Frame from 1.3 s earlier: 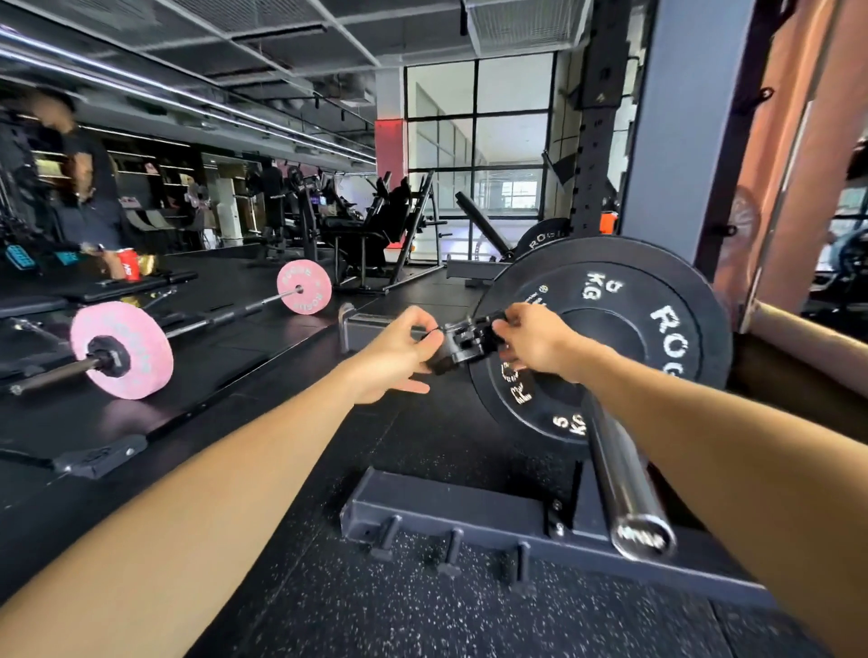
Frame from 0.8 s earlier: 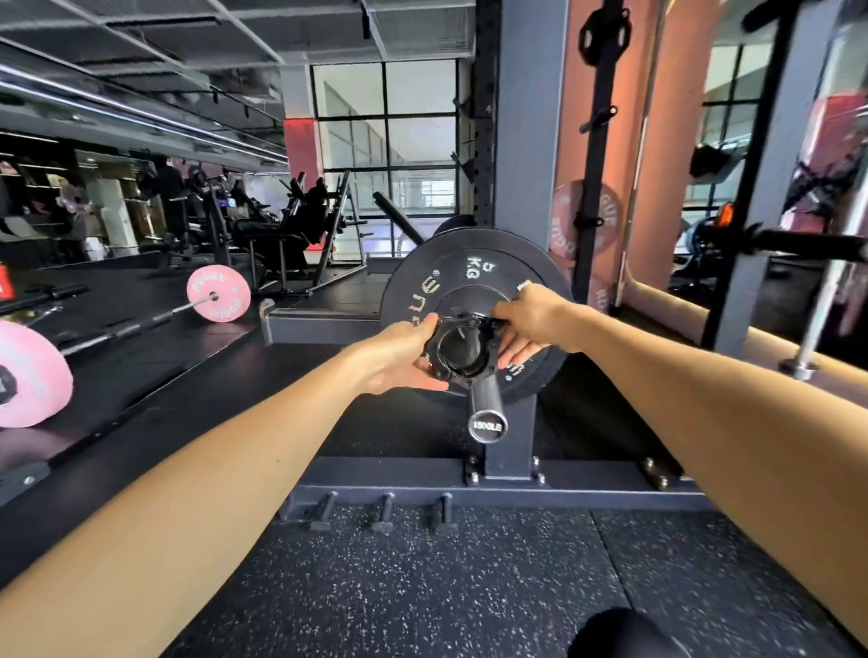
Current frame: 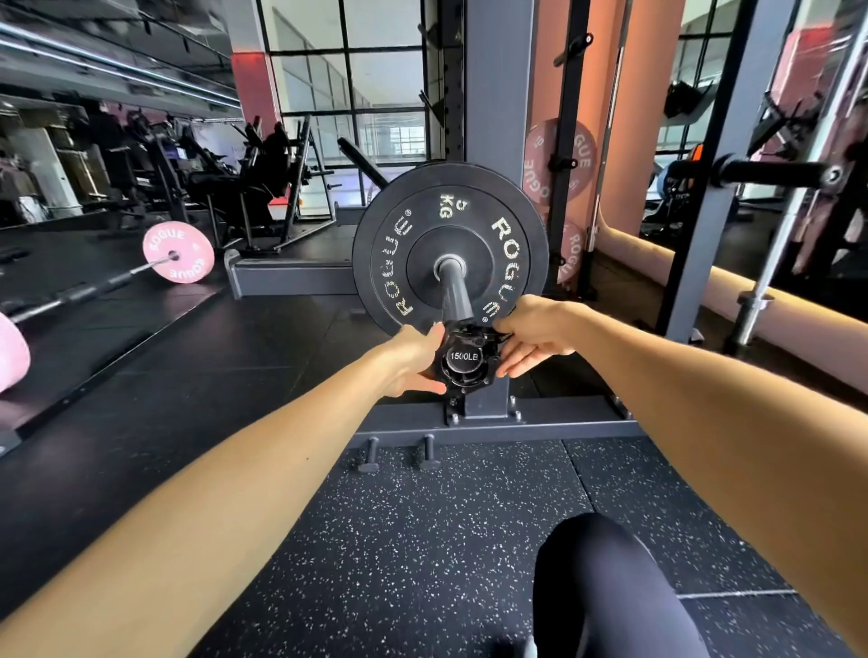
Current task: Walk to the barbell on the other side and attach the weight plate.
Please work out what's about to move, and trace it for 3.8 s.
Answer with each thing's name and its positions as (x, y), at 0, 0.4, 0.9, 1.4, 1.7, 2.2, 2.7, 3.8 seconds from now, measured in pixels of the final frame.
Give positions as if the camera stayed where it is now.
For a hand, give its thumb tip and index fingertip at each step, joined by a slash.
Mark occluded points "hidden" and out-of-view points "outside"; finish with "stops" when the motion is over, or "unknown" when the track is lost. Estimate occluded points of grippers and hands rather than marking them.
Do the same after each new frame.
black barbell collar clamp: (467, 355) (465, 334) (456, 293) (453, 271) (453, 268) (451, 265) (444, 268) (451, 265)
left hand: (442, 319)/(427, 339) (439, 311)/(448, 333) (438, 280)/(437, 293) (436, 261)/(434, 274) (436, 258)/(432, 269) (438, 257)/(433, 269) (439, 258)/(436, 266) (448, 251)/(444, 267)
right hand: (498, 323)/(499, 336) (492, 311)/(493, 328) (478, 280)/(482, 296) (471, 264)/(473, 276) (471, 260)/(474, 272) (464, 242)/(470, 245) (438, 242)/(442, 253) (472, 279)/(467, 282)

